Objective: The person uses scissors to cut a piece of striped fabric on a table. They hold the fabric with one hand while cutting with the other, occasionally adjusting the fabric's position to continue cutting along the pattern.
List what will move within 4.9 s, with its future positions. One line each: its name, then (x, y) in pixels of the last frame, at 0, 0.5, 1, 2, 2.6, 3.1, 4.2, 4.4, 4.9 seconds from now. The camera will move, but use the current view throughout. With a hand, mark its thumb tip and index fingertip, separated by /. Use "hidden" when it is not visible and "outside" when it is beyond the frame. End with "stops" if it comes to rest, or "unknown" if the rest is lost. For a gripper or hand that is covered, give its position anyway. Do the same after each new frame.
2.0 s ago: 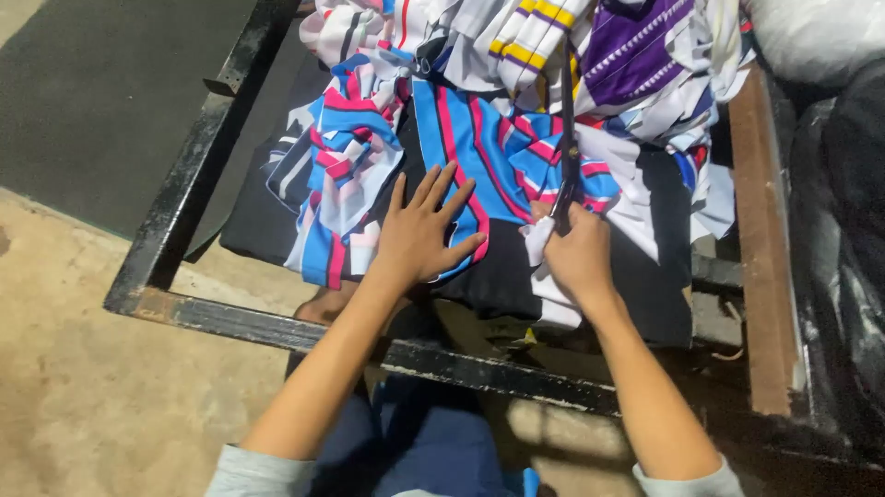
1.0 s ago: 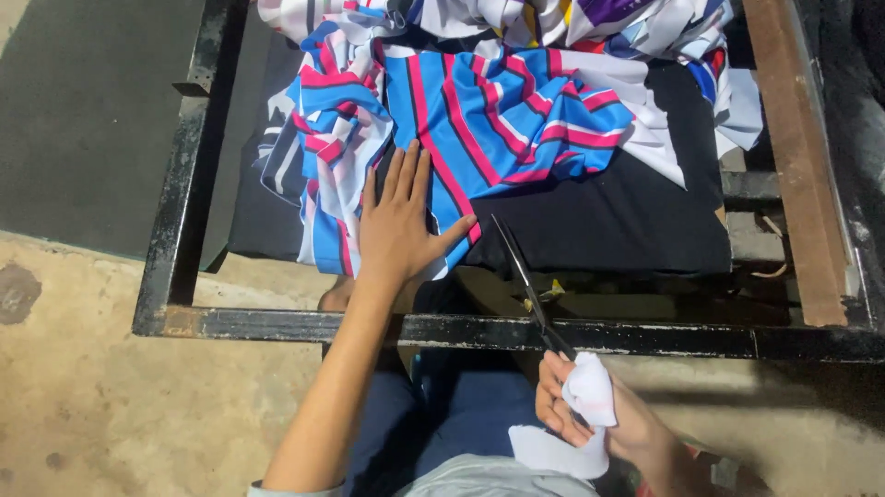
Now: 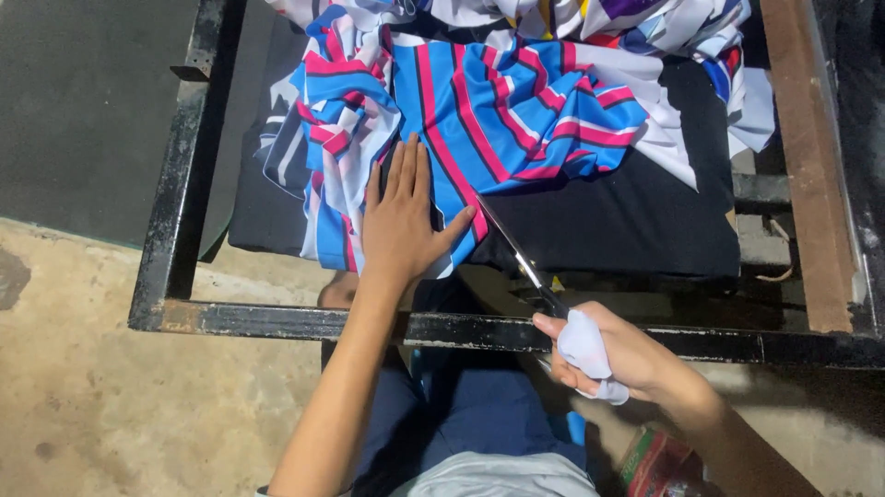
large black scissors with cloth-wrapped handle: (532, 276) (533, 277) (527, 271) (518, 263) (509, 252) (503, 242) (640, 310) (655, 326) (581, 306)
blue and pink striped fabric: (509, 117) (498, 122) (498, 121) (497, 120) (495, 118) (496, 120) (530, 121) (565, 134) (546, 144)
left hand: (477, 209)/(424, 147) (474, 211)/(421, 151) (474, 210)/(422, 150) (475, 213)/(422, 151) (475, 214)/(422, 151) (476, 213)/(424, 150) (552, 166)/(541, 115) (617, 207)/(616, 151) (520, 213)/(500, 149)
right hand: (542, 326)/(568, 383) (545, 323)/(569, 373) (538, 315)/(564, 367) (521, 303)/(548, 360) (512, 290)/(545, 356) (507, 280)/(532, 342) (639, 374)/(658, 416) (657, 392)/(678, 436) (599, 353)/(635, 403)

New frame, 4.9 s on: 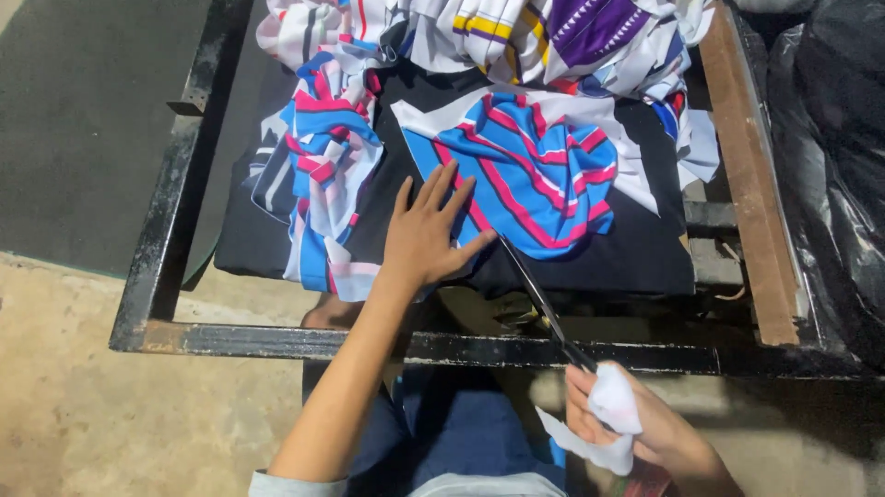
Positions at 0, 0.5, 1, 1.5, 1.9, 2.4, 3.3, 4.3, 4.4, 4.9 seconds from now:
large black scissors with cloth-wrapped handle: (552, 322) (538, 308) (525, 295) (537, 281) (543, 281) (547, 283) (560, 315) (590, 163) (598, 171) (588, 181)
blue and pink striped fabric: (514, 173) (509, 165) (502, 167) (508, 165) (516, 165) (533, 165) (514, 166) (535, 171) (554, 176) (545, 179)
left hand: (492, 234)/(474, 177) (481, 214)/(453, 156) (464, 239)/(435, 175) (441, 234)/(445, 225) (444, 206)/(433, 189) (298, 113)/(325, 106) (463, 226)/(460, 178) (537, 176)/(527, 129) (550, 184)/(547, 142) (526, 166)/(499, 123)
right hand: (569, 365)/(603, 413) (565, 357)/(601, 380) (542, 335)/(579, 375) (562, 320)/(575, 365) (563, 320)/(575, 364) (562, 316)/(578, 366) (588, 352)/(605, 401) (578, 202)/(552, 217) (575, 217)/(559, 230) (555, 246)/(565, 257)

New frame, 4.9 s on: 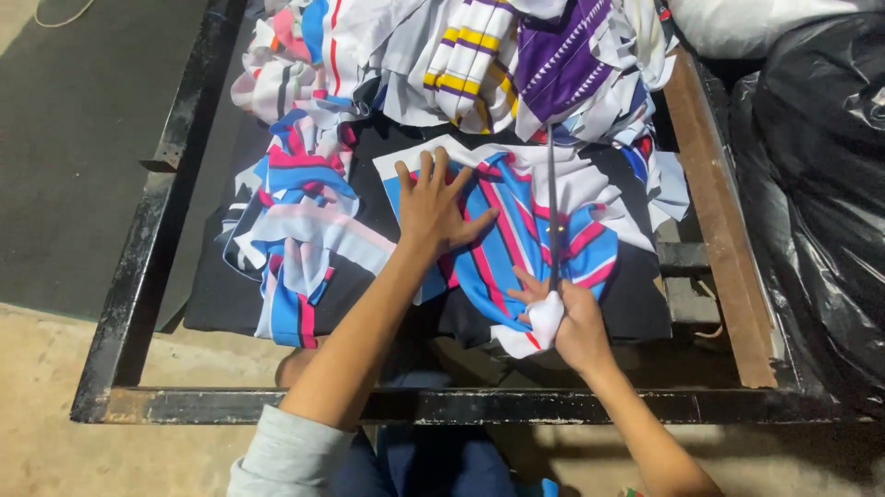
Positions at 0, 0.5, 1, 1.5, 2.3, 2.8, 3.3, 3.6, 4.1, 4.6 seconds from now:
large black scissors with cloth-wrapped handle: (555, 232) (567, 246) (585, 265) (507, 386) (489, 380) (486, 371) (488, 365) (484, 365) (483, 362) (479, 354)
blue and pink striped fabric: (514, 228) (515, 236) (508, 240) (502, 244) stops
left hand: (496, 214)/(470, 171) (532, 185)/(523, 148) (455, 291)/(434, 215) (441, 288)/(420, 214) (440, 292)/(416, 218) (439, 294)/(415, 218) stops
right hand: (526, 296)/(536, 308) (533, 301)/(540, 311) (540, 311)/(547, 358) (523, 456)/outside (488, 418)/outside (492, 414)/(535, 482) (501, 414)/(522, 467) (490, 410)/(529, 480) (489, 404)/(517, 467) (489, 396)/(517, 448)

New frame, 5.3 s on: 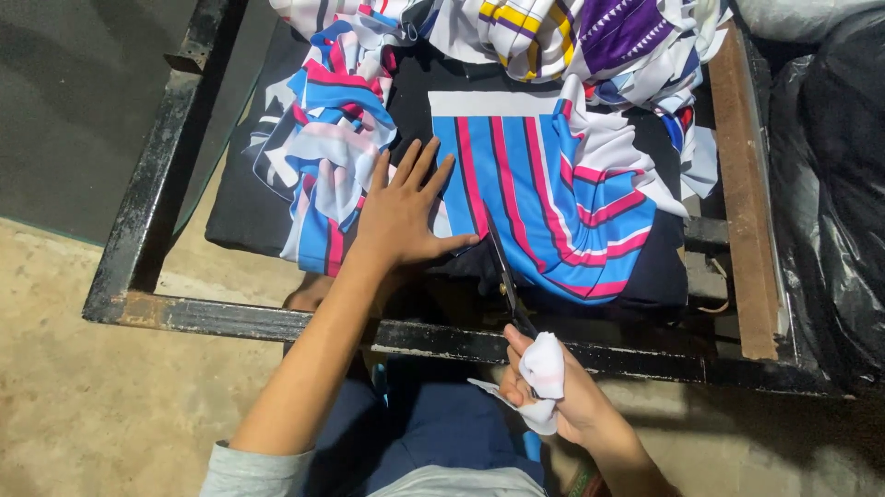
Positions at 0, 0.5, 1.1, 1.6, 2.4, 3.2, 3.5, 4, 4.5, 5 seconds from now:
large black scissors with cloth-wrapped handle: (507, 289) (503, 279) (501, 277) (496, 271) (493, 258) (489, 251) (492, 249) (492, 245) (488, 241) (487, 231)
left hand: (476, 240)/(451, 153) (476, 240)/(452, 153) (474, 240)/(450, 153) (474, 240)/(450, 154) (475, 240)/(450, 153) (475, 244)/(450, 158) (480, 241)/(465, 175) (477, 228)/(460, 168) stops
right hand: (511, 331)/(538, 378) (509, 317)/(534, 368) (502, 313)/(527, 367) (498, 307)/(526, 354) (502, 293)/(515, 333) (483, 278)/(509, 323) (499, 270)/(516, 320) (487, 273)/(509, 318) (481, 268)/(505, 313) (485, 259)/(503, 306)

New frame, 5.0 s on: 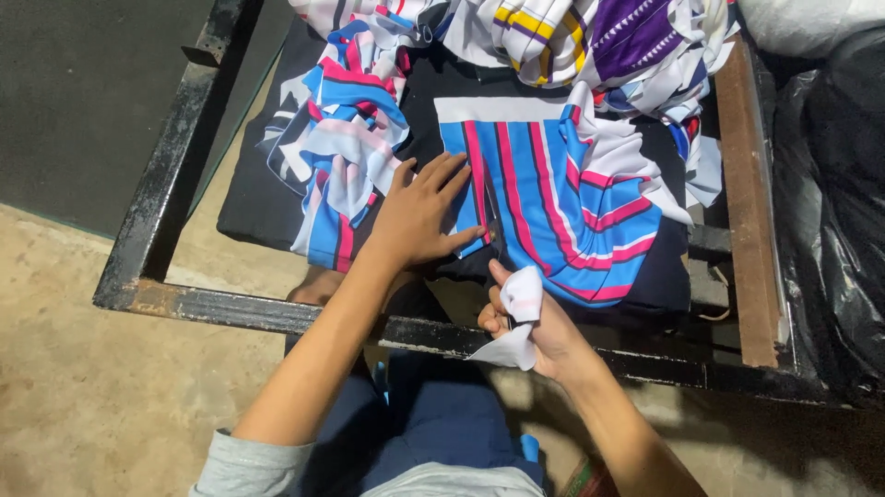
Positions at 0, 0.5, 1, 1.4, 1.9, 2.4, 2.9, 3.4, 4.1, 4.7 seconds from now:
large black scissors with cloth-wrapped handle: (496, 232) (497, 229) (495, 225) (493, 221) (493, 214) (491, 208) (490, 201) (488, 192) (491, 212) (492, 218)
left hand: (484, 231)/(469, 170) (483, 231)/(472, 170) (482, 232)/(471, 172) (481, 232)/(469, 171) (480, 232)/(471, 172) (481, 233)/(470, 172) (482, 232)/(470, 172) (481, 229)/(470, 172) (469, 200)/(468, 169) (448, 198)/(459, 179)
right hand: (494, 260)/(510, 306) (493, 245)/(511, 293) (491, 243)/(511, 290) (481, 240)/(509, 283) (485, 226)/(504, 276) (481, 219)/(502, 270) (479, 211)/(500, 261) (486, 213)/(498, 258) (483, 240)/(504, 282) (481, 244)/(503, 283)

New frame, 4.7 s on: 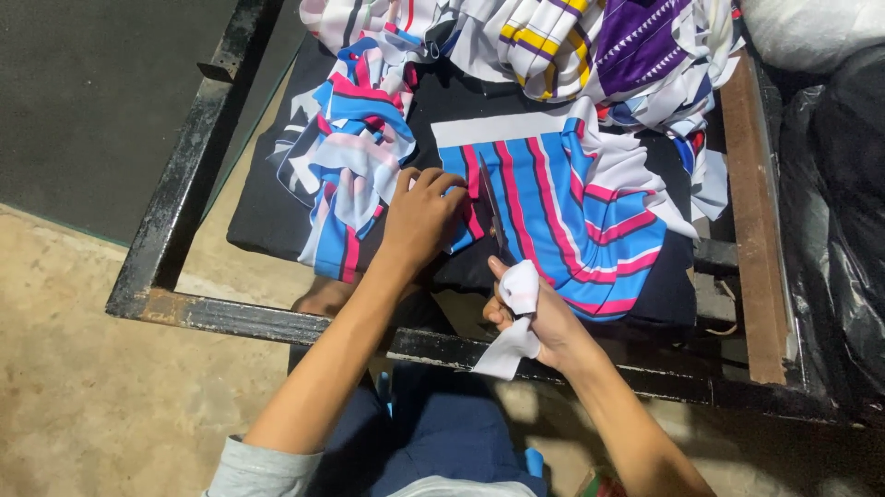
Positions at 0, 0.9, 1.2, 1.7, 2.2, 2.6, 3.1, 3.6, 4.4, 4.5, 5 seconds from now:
large black scissors with cloth-wrapped handle: (496, 231) (638, 239) (651, 167) (718, 232) (667, 153) (668, 154) (606, 146) (604, 155) (577, 288) (562, 310) (550, 289)
blue and pink striped fabric: (556, 207) (575, 207) (596, 188) (595, 205) (593, 192) (598, 192) (614, 194) (606, 194) (594, 204) stops
left hand: (453, 210)/(464, 191) (549, 213)/(550, 210) (597, 223)/(606, 207) (528, 239)/(531, 197) (546, 223)/(572, 201) (530, 224)/(532, 179) (527, 212)/(527, 171) (517, 214)/(523, 172) (515, 210)/(512, 171) stops
right hand: (486, 256)/(507, 295) (595, 297)/(606, 319) (618, 223)/(596, 220) (662, 244)/(639, 248) (621, 192)/(601, 205) (616, 209)/(620, 189) (554, 218)/(558, 213) (558, 218)/(555, 198) (605, 341)/(603, 383) (586, 357)/(586, 398) (555, 328)/(578, 375)

